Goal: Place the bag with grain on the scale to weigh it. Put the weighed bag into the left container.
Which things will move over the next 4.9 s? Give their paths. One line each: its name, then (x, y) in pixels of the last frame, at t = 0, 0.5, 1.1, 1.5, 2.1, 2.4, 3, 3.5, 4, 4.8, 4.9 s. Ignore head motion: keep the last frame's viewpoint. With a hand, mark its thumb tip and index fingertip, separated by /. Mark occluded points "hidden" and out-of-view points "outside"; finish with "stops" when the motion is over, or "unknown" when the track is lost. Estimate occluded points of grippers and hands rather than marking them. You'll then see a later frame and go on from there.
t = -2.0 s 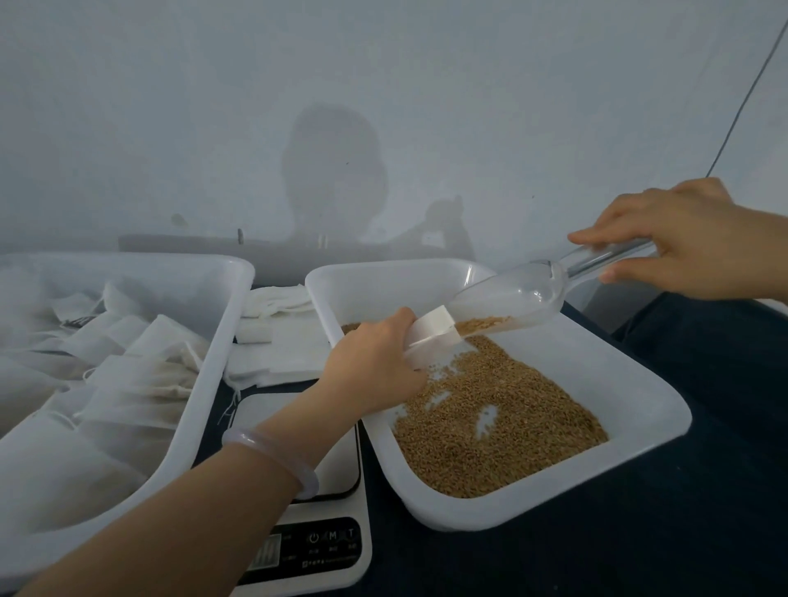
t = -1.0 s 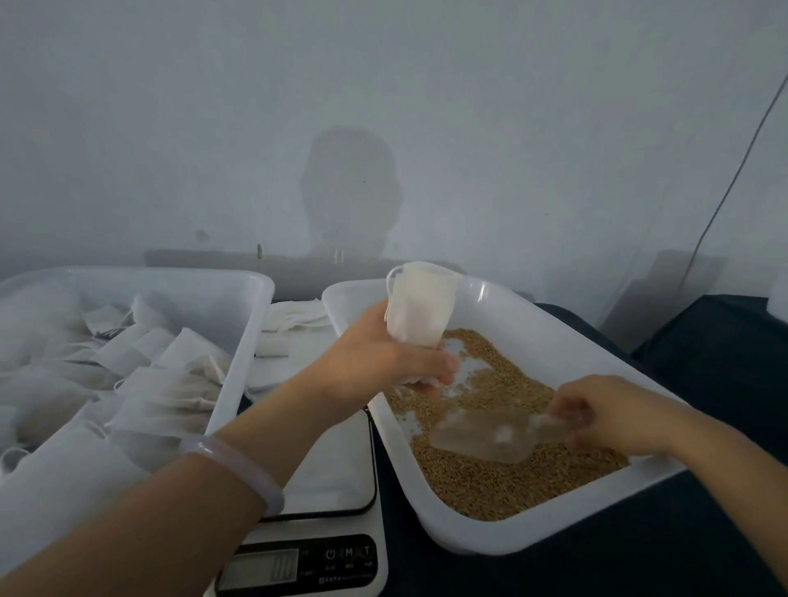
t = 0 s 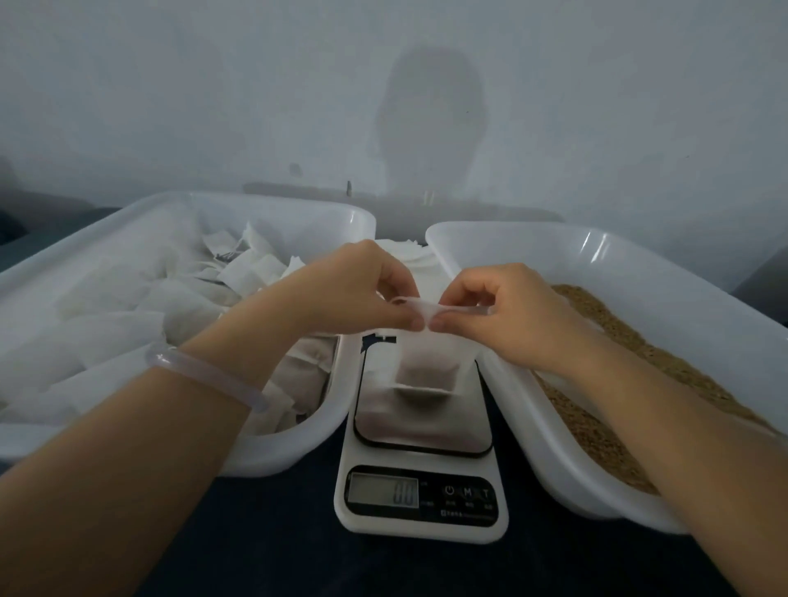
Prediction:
white drawstring filter bag: (430, 348) (432, 347) (431, 346) (432, 346) (338, 203) (316, 251) (311, 273) hidden hidden hidden hidden
white drawstring filter bag: hidden hidden hidden hidden hidden hidden hidden (402, 306) (448, 289) (447, 283) (450, 278)
left hand: (424, 324)/(418, 320) (419, 348)/(424, 320) (414, 344)/(420, 318) (414, 343)/(420, 320) (312, 204)/(305, 209) (299, 254)/(299, 247) (282, 261)/(264, 241) (309, 234)/(298, 202) (452, 246)/(449, 243) (450, 299)/(433, 291) (449, 298)/(432, 290)
right hand: (421, 324)/(436, 321) (417, 356)/(425, 304) (420, 351)/(427, 291) (422, 346)/(428, 293) (450, 278)/(468, 232) (452, 286)/(461, 243) (447, 275)/(454, 235) (413, 305)/(415, 303) (457, 255)/(463, 280) (482, 281)/(492, 258) (478, 281)/(495, 254)

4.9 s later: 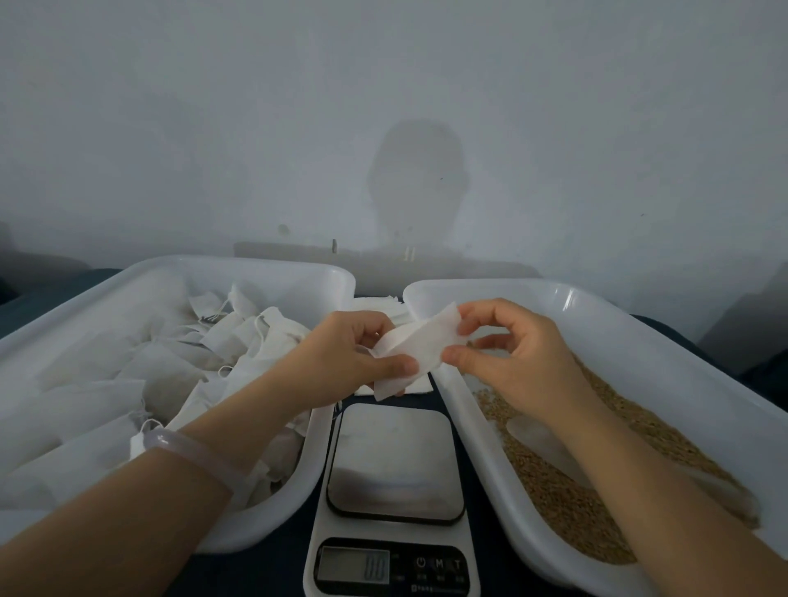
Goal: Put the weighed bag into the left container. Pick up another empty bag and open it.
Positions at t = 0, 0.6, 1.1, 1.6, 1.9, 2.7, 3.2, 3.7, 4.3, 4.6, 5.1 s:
white drawstring filter bag: (415, 347) (417, 344) (421, 342) (435, 354) (436, 345) (419, 343) (427, 374) (442, 387) (443, 393) (451, 368) (532, 359)
clear plastic scoop: (560, 452) (560, 452) (560, 452) (560, 452) (560, 452) (598, 459) (613, 407) (565, 426) (562, 483) (610, 451) (649, 412)
white plastic tub of grain: (587, 425) (587, 425) (587, 425) (587, 425) (587, 425) (587, 425) (587, 425) (616, 439) (593, 441) (596, 441) (606, 440)
left hand: (416, 365)/(399, 358) (412, 360)/(385, 358) (400, 353)/(386, 348) (372, 344)/(390, 336) (415, 400)/(430, 290) (447, 382)/(415, 341) (456, 414)/(426, 377) (461, 417)/(441, 393) (460, 426)/(435, 394) (489, 396)/(454, 363) (572, 394)/(535, 343)
right hand: (439, 351)/(453, 326) (451, 337)/(467, 327) (483, 296)/(435, 348) (449, 369)/(438, 355) (434, 370)/(436, 349) (638, 497)/(624, 467) (624, 449)/(648, 428) (578, 468)/(597, 444) (601, 495)/(572, 465) (653, 468)/(631, 439) (700, 433)/(671, 397)

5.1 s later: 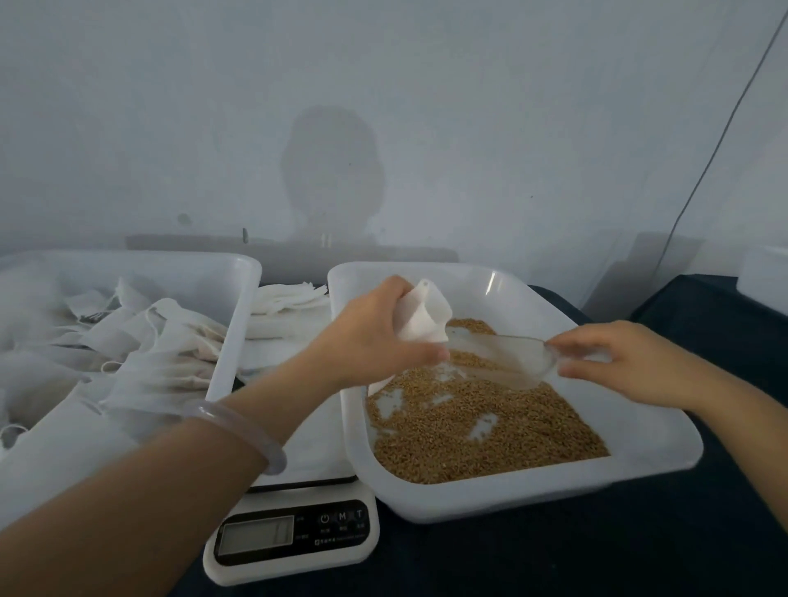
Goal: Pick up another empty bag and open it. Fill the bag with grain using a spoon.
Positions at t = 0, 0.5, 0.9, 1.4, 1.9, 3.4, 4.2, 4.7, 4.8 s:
white drawstring filter bag: (416, 322) (427, 352) (427, 363) (424, 353) (414, 343) (424, 362) (327, 327) (297, 380) (298, 390)
clear plastic scoop: (515, 358) (513, 312) (496, 301) (527, 349) (513, 383) (513, 290) (424, 435) stops
left hand: (450, 349)/(419, 308) (468, 374)/(426, 343) (472, 374)/(425, 352) (458, 351)/(417, 339) (450, 326)/(420, 321) (469, 365)/(419, 343) (348, 279)/(372, 289) (292, 396)/(278, 382) (289, 394)/(281, 387)
right hand: (553, 370)/(534, 344) (556, 307)/(532, 281) (521, 271)/(492, 252) (576, 354)/(558, 329) (563, 390)/(532, 368) (543, 276)/(540, 256) (343, 339)/(324, 299) (284, 388)/(317, 379) (295, 400)/(322, 383)

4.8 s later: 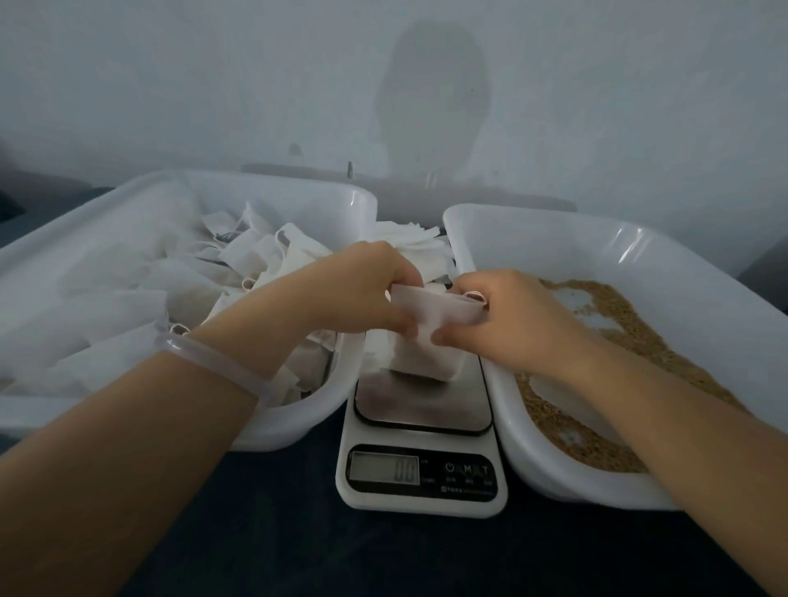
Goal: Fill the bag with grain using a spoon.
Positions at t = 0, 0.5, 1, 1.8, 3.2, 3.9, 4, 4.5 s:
white drawstring filter bag: (430, 332) (429, 329) (427, 333) (429, 326) (430, 329) (432, 315) (430, 314) (478, 266)
left hand: (418, 334)/(416, 326) (428, 343)/(426, 310) (406, 320)/(423, 312) (414, 326)/(421, 316) (418, 324)/(425, 309) (445, 311)/(415, 295) (450, 309)/(412, 291) (478, 347)/(490, 298)
right hand: (425, 342)/(457, 328) (425, 356)/(432, 285) (437, 339)/(437, 305) (445, 327)/(439, 293) (436, 332)/(438, 281) (434, 332)/(445, 310) (438, 320)/(444, 309) (498, 177)/(470, 215)

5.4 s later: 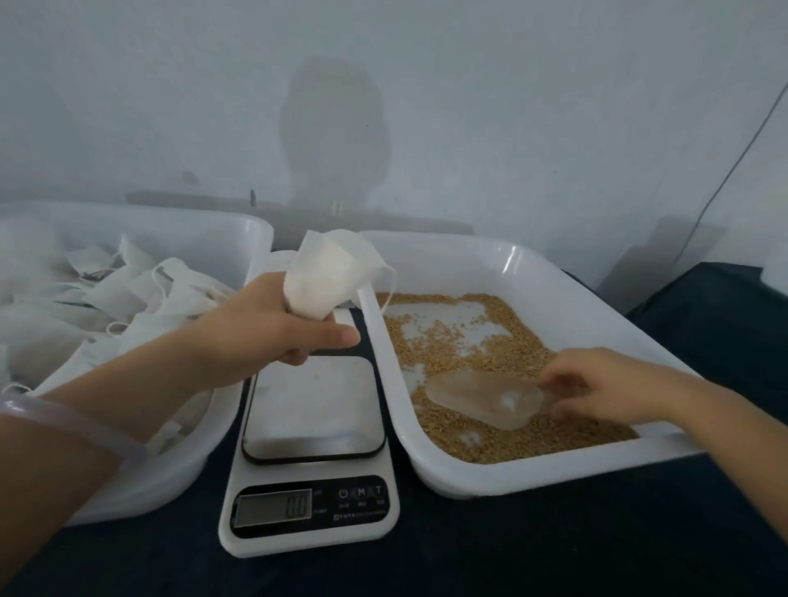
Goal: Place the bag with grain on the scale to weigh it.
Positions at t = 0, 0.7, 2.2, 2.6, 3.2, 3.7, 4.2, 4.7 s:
white drawstring filter bag: (330, 277) (377, 265) (447, 310) (431, 286) (324, 262) (328, 338) (315, 350) (316, 357)
clear plastic scoop: (507, 399) (548, 372) (566, 268) (562, 280) (439, 389) stops
left hand: (365, 363)/(315, 342) (389, 321)/(386, 295) (435, 334)/(424, 321) (438, 323)/(428, 300) (347, 325)/(338, 314) (329, 349)/(331, 297) (293, 337)/(298, 333) (305, 367)/(281, 358)
right hand: (544, 415)/(533, 397) (588, 374)/(571, 354) (614, 260)/(587, 236) (607, 292)/(588, 274) (473, 359)/(464, 309) (308, 325)/(307, 280) (309, 377)/(320, 334) (317, 377)/(333, 367)

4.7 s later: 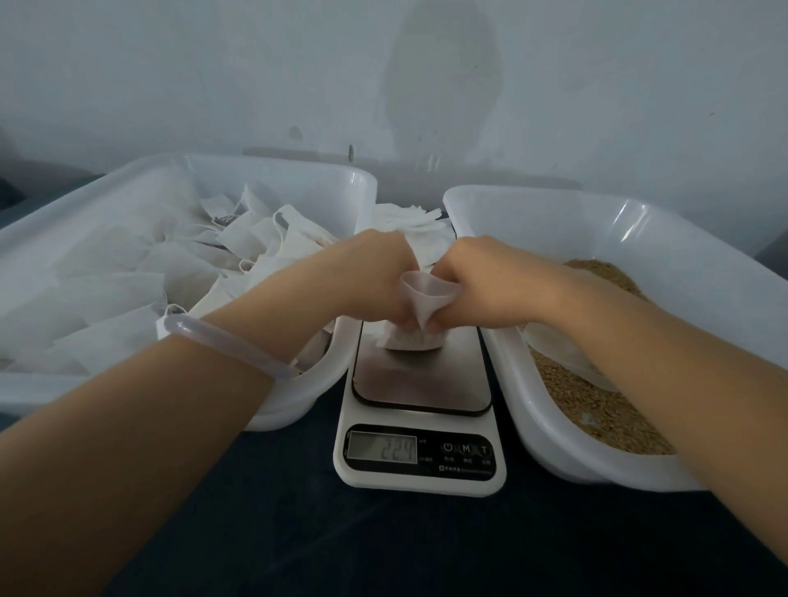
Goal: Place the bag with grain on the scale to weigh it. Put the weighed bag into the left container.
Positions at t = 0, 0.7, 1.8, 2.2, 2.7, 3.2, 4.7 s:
white drawstring filter bag: (422, 310) (422, 310) (422, 313) (421, 312) (301, 193) (311, 234) hidden
left hand: (411, 319)/(393, 306) (420, 328)/(425, 286) (407, 320)/(421, 294) (423, 330)/(414, 310) (292, 205)/(284, 205) (281, 302)/(261, 283) (433, 254)/(425, 256)
right hand: (424, 330)/(443, 321) (421, 334)/(420, 297) (426, 332)/(408, 279) (429, 317)/(440, 312) (444, 233)/(445, 216) (452, 236)/(450, 225) (469, 181)/(451, 240)

